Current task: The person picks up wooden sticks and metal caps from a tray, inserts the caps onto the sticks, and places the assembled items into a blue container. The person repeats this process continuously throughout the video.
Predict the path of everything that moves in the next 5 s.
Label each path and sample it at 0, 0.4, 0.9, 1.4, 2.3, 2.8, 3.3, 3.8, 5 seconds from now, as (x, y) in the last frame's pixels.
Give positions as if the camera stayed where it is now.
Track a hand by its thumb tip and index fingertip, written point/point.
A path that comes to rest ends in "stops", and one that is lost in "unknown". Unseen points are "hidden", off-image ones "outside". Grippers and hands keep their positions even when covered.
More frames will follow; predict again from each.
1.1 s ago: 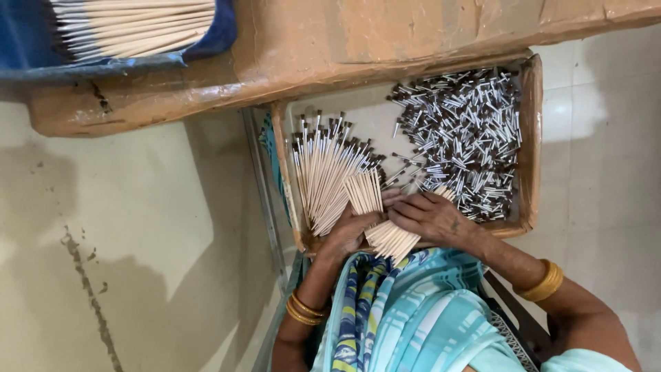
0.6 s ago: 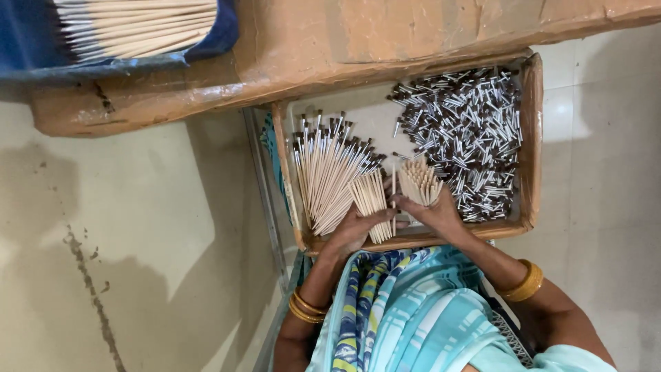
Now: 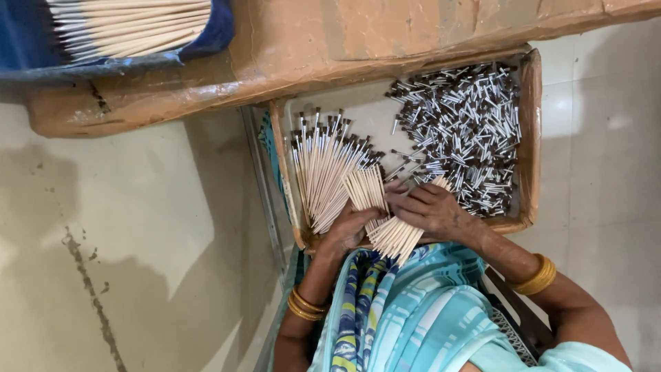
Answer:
thick bundle of wooden sticks: (409, 220) (409, 219) (430, 189) (406, 215) (403, 219) (404, 186) (400, 185) (406, 207) (420, 186)
left hand: (381, 218)/(395, 185) (387, 216)/(395, 181) (382, 210)/(390, 181) (382, 217)/(390, 182) (384, 212)/(392, 180) (384, 210)/(384, 182) (372, 202)/(372, 200) (382, 212)/(392, 180) (385, 209)/(396, 180)
right hand: (405, 227)/(397, 208) (393, 216)/(398, 201) (413, 204)/(411, 188) (394, 223)/(395, 199) (391, 223)/(394, 203) (389, 199)/(392, 181) (388, 197)/(393, 177) (409, 220)/(405, 191) (407, 200)/(410, 178)

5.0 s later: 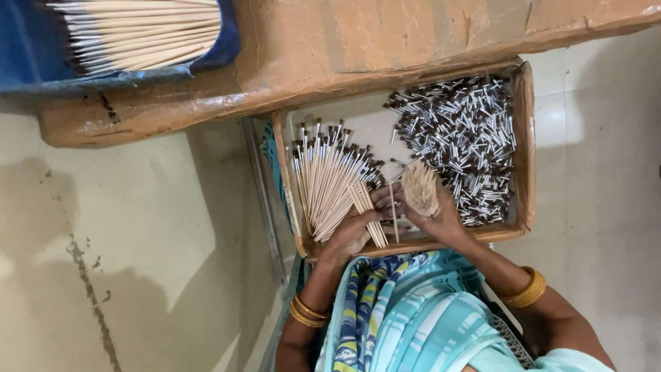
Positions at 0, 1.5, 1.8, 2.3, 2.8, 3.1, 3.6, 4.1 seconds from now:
thick bundle of wooden sticks: (419, 192) (402, 191) (403, 214) (406, 222) (410, 223) (407, 193) (392, 191) (423, 198)
left hand: (385, 214)/(396, 186) (383, 211)/(390, 192) (380, 205)/(394, 184) (378, 219)/(396, 187) (385, 214)/(396, 185) (381, 212)/(390, 184) (376, 213)/(383, 193) (379, 206)/(391, 185)
right hand: (406, 206)/(410, 184) (388, 208)/(391, 192) (395, 219)/(398, 187) (403, 227)/(386, 215) (401, 217)/(396, 205) (392, 207)/(395, 186) (379, 206)/(383, 190) (416, 215)/(420, 190)

